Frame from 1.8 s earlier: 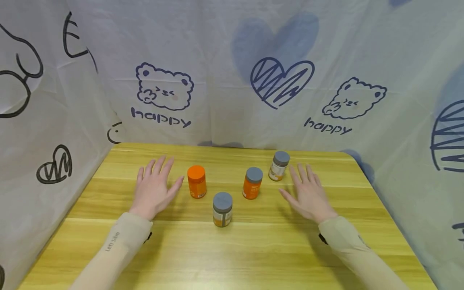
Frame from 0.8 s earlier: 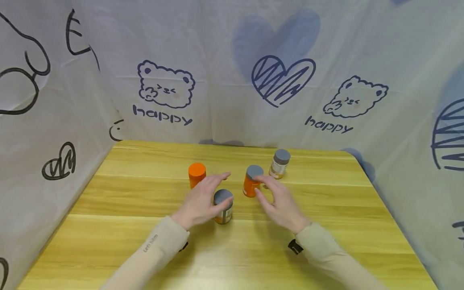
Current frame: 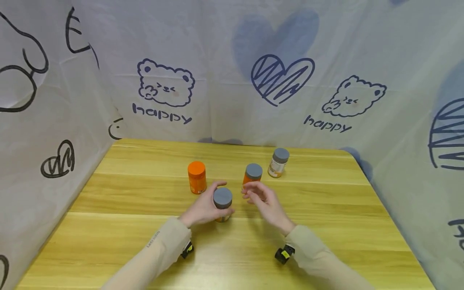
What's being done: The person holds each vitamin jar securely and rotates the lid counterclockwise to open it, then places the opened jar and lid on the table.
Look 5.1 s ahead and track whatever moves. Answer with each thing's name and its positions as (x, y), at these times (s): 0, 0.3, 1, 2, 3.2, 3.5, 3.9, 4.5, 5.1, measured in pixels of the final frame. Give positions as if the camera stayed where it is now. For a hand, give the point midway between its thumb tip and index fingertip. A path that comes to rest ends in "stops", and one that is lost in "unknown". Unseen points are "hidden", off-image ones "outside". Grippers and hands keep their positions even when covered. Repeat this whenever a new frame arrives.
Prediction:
left hand: (229, 193) (228, 201) (233, 206) (229, 208) (224, 209) (224, 210) (225, 212) stops
right hand: (244, 187) (242, 189) (241, 191) (234, 188) (231, 195) stops

